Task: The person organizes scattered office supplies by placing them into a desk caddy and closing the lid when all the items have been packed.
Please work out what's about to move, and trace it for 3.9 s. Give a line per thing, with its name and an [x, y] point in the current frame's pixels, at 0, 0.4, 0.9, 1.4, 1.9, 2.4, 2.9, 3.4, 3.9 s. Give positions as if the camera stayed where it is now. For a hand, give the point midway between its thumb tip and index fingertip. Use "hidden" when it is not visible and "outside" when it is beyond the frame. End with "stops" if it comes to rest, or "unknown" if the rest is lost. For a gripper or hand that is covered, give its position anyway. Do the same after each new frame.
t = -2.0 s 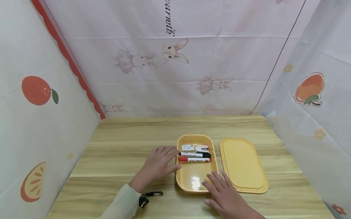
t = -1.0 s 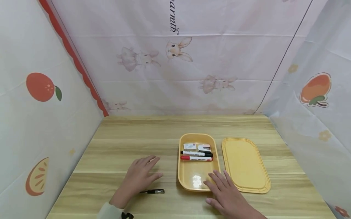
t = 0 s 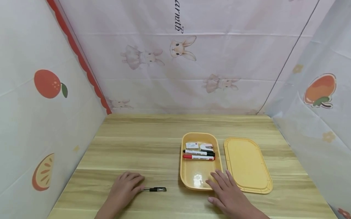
black gel pen: [150, 190] [150, 190] [149, 189] [149, 185] [152, 168] [169, 159] [189, 157] [198, 160] [199, 161]
left hand: [143, 182] [139, 187] [136, 191] [135, 189] [138, 173] [155, 162] [176, 157] [186, 157] [188, 159]

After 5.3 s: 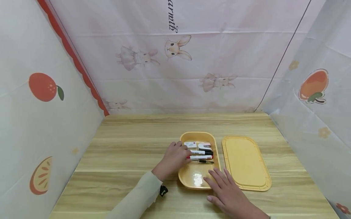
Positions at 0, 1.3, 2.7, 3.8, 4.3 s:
left hand: [188, 158] [219, 160] [234, 173] [233, 174] [231, 173]
right hand: [203, 186] [224, 156] [246, 139] [244, 137] [248, 138]

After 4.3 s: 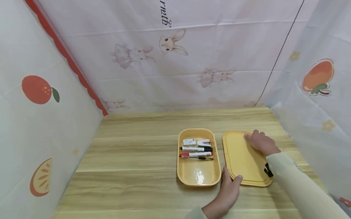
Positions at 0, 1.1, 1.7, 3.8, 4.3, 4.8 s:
yellow plastic lid: [247, 158] [240, 151] [219, 153] [213, 155] [219, 161] [213, 164]
left hand: [231, 170] [220, 160] [196, 164] [187, 172] [191, 175] [195, 175]
right hand: [248, 134] [244, 129] [226, 127] unknown

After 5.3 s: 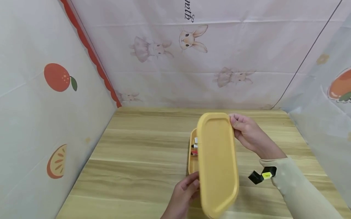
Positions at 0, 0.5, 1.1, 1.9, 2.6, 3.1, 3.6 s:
yellow plastic lid: [217, 163] [213, 155] [210, 156] stops
left hand: [198, 176] [190, 181] [188, 179] [190, 175] [184, 168] [201, 133] unknown
right hand: [224, 120] [227, 127] [222, 129] [220, 131] [222, 128] [211, 158] unknown

